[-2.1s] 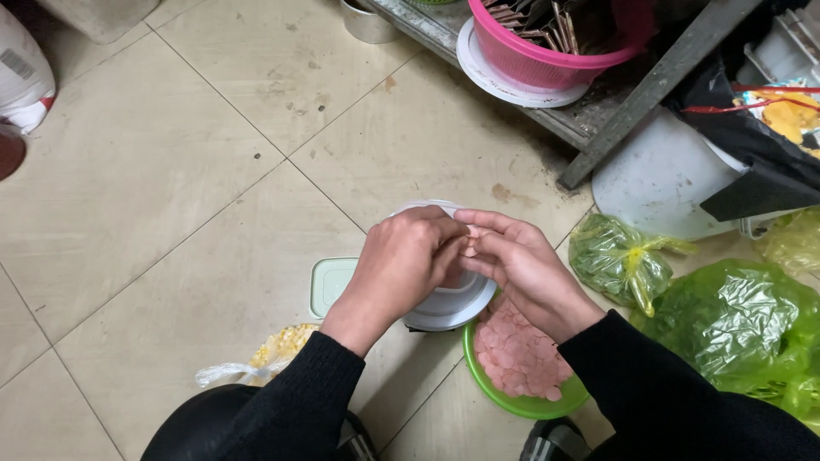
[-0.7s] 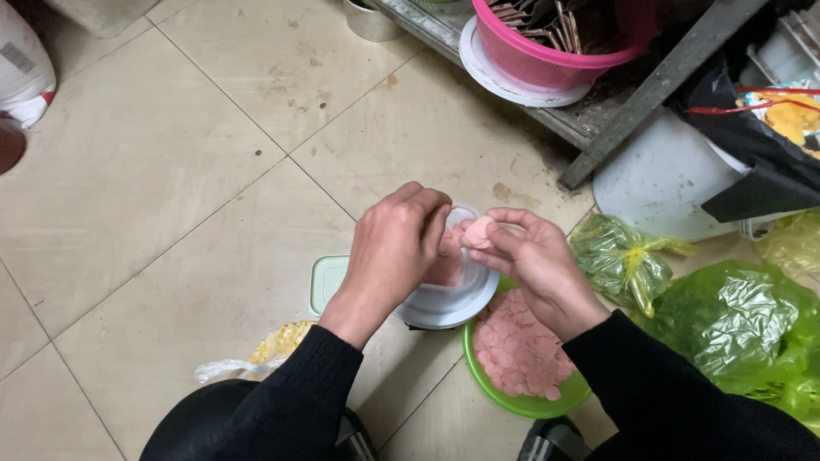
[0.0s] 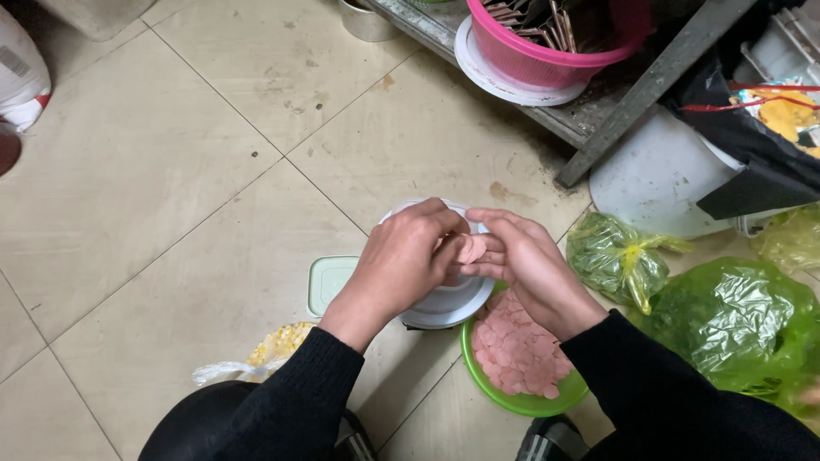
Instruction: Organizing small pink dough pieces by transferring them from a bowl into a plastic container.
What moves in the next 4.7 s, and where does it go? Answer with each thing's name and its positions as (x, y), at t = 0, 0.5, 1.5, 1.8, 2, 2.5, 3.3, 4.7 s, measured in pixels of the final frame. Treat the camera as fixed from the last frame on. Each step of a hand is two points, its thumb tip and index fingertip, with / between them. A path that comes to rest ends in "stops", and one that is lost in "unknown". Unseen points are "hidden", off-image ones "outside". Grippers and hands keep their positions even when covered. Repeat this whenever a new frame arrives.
handful of pink round slices: (471, 248) (481, 225) (494, 213) (468, 232) (469, 235) (512, 206) hidden hidden
left hand: (450, 242)/(457, 247) (442, 216)/(450, 209) (443, 223)/(441, 228) (446, 223)/(449, 221) (446, 237)/(447, 235) (434, 247)/(429, 247) (436, 221)/(437, 224) (440, 290)/(438, 295)
right hand: (491, 218)/(469, 211) (490, 235)/(481, 207) (513, 216)/(509, 200) (487, 229)/(477, 208) (486, 233)/(476, 211) (515, 224)/(534, 195) (479, 232)/(469, 212) (488, 341)/(480, 304)

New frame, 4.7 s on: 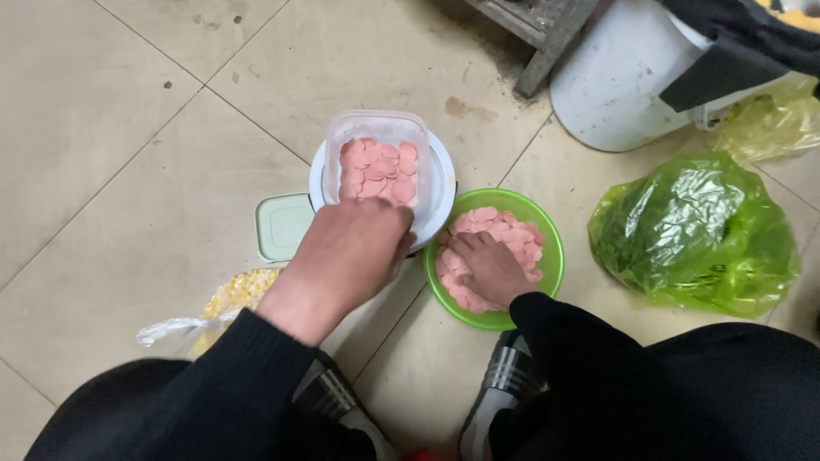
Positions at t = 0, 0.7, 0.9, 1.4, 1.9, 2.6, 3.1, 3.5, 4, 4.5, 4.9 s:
handful of pink round slices: hidden hidden (500, 235) (533, 181) (426, 171) (437, 176) (430, 178) (427, 185) (437, 174) (428, 194) (428, 180)
left hand: (394, 235)/(393, 240) (377, 207)/(375, 206) (384, 204)/(380, 203) (398, 202)/(395, 190) (385, 168)/(391, 158) (382, 161)/(387, 157) (357, 157)/(369, 144) (387, 180)/(386, 166) (361, 151)/(379, 136) (406, 169)/(409, 168) (394, 157)/(394, 151)
right hand: (459, 280)/(449, 243) (479, 243)/(476, 237) (501, 226)/(499, 230) (539, 153)/(521, 159) (429, 141)/(408, 134) (431, 144)/(416, 145) (434, 158)/(409, 151) (411, 175)/(396, 157) (466, 121)/(421, 142) (445, 121)/(398, 152) (430, 145)/(414, 164)

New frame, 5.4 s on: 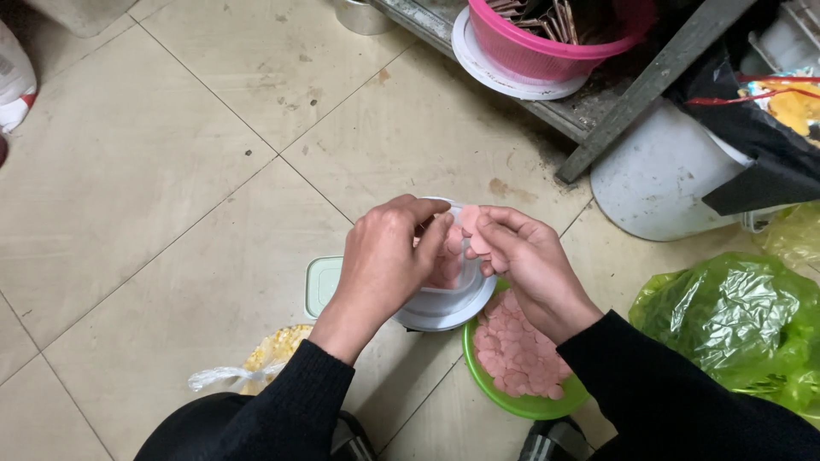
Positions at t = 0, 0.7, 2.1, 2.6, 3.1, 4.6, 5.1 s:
handful of pink round slices: (477, 233) (482, 246) (468, 249) (478, 236) (474, 236) (464, 230) (476, 247)
left hand: (439, 222)/(445, 216) (423, 220)/(431, 215) (439, 230)/(446, 225) (441, 228)/(439, 231) (443, 225)/(447, 218) (449, 232)/(451, 231) (447, 235)/(453, 228)
right hand: (485, 221)/(472, 215) (490, 222)/(471, 218) (473, 224)/(457, 231) (494, 218)/(474, 220) (486, 217)/(466, 219) (475, 220)/(455, 209) (478, 217)/(461, 224)

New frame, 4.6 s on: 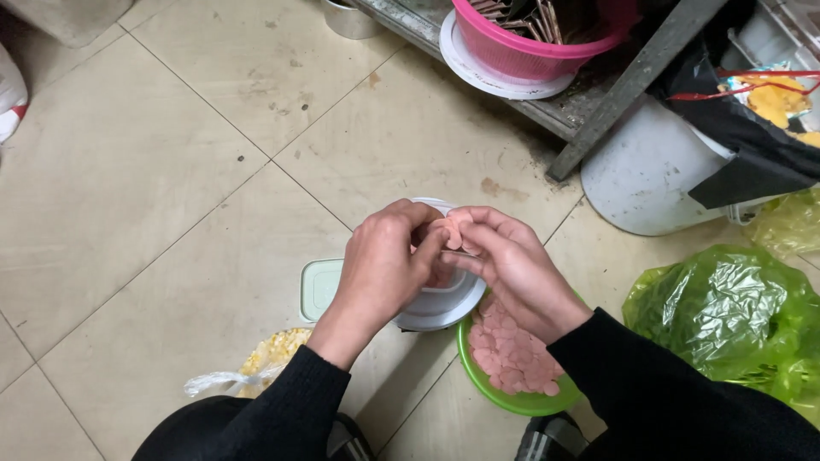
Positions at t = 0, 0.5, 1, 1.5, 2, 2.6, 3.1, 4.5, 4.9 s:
handful of pink round slices: (455, 232) (467, 248) (477, 234) (464, 253) (475, 237) (480, 236) (469, 246) stops
left hand: (440, 234)/(442, 233) (437, 237)/(443, 230) (417, 225)/(420, 224) (435, 237)/(440, 231) (414, 222)/(419, 214) (427, 224)/(425, 222) (436, 233)/(434, 223) (426, 222)/(422, 220) (413, 225)/(424, 211)
right hand: (465, 222)/(446, 212) (468, 219)/(452, 226) (490, 215)/(475, 215) (464, 242)/(452, 230) (481, 222)/(470, 214) (484, 219)/(476, 208) (474, 221)/(460, 219) (476, 230)/(466, 219) (485, 226)/(468, 216)

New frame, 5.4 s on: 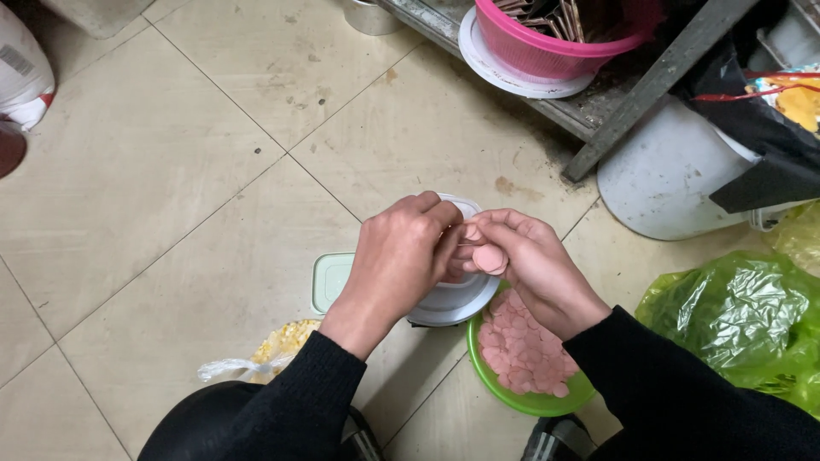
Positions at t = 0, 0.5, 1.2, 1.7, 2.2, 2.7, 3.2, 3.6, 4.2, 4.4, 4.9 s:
handful of pink round slices: (484, 251) (495, 240) (501, 245) (487, 257) (472, 226) (471, 233) (492, 214) (493, 212) (474, 226) (470, 237) (486, 219)
left hand: (450, 229)/(449, 231) (413, 228)/(416, 232) (438, 211)/(439, 214) (480, 259)/(486, 234) (446, 224)/(453, 210) (459, 227)/(455, 228) (462, 228)/(465, 221) (459, 229)/(457, 230) (453, 219)/(464, 201) (452, 230)/(459, 222) (455, 220)/(450, 226)
right hand: (487, 221)/(475, 221) (501, 212)/(486, 207) (513, 199)/(493, 197) (530, 184)/(505, 191) (489, 209)/(465, 216) (481, 215)/(463, 222) (510, 199)/(488, 209) (511, 200)/(490, 207) (506, 197)/(468, 220) (497, 199)/(457, 230) (495, 210)/(481, 204)

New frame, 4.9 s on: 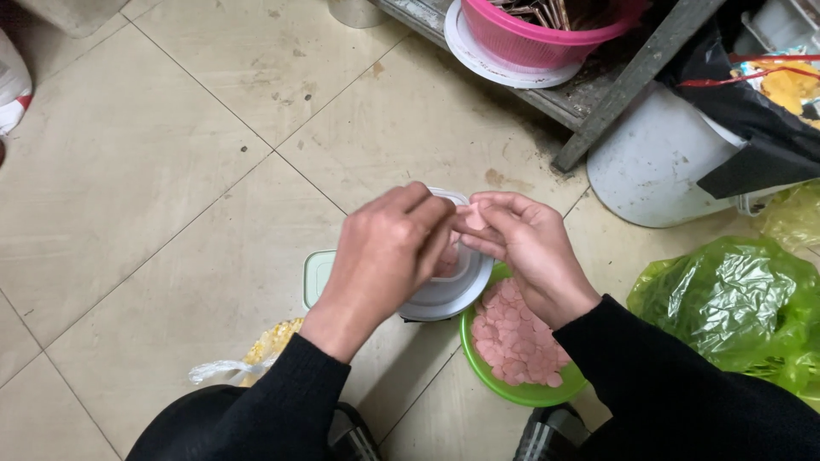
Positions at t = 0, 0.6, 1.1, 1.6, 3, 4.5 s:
left hand: (444, 216)/(440, 223) (439, 222)/(450, 206) (437, 223)/(439, 223) (432, 199)/(442, 193) (447, 209)/(457, 194) (476, 234)/(470, 239)
right hand: (486, 206)/(472, 201) (471, 216)/(464, 198) (481, 214)/(469, 203) (498, 203)/(491, 192) (542, 218)/(539, 215) (538, 294)/(541, 291)

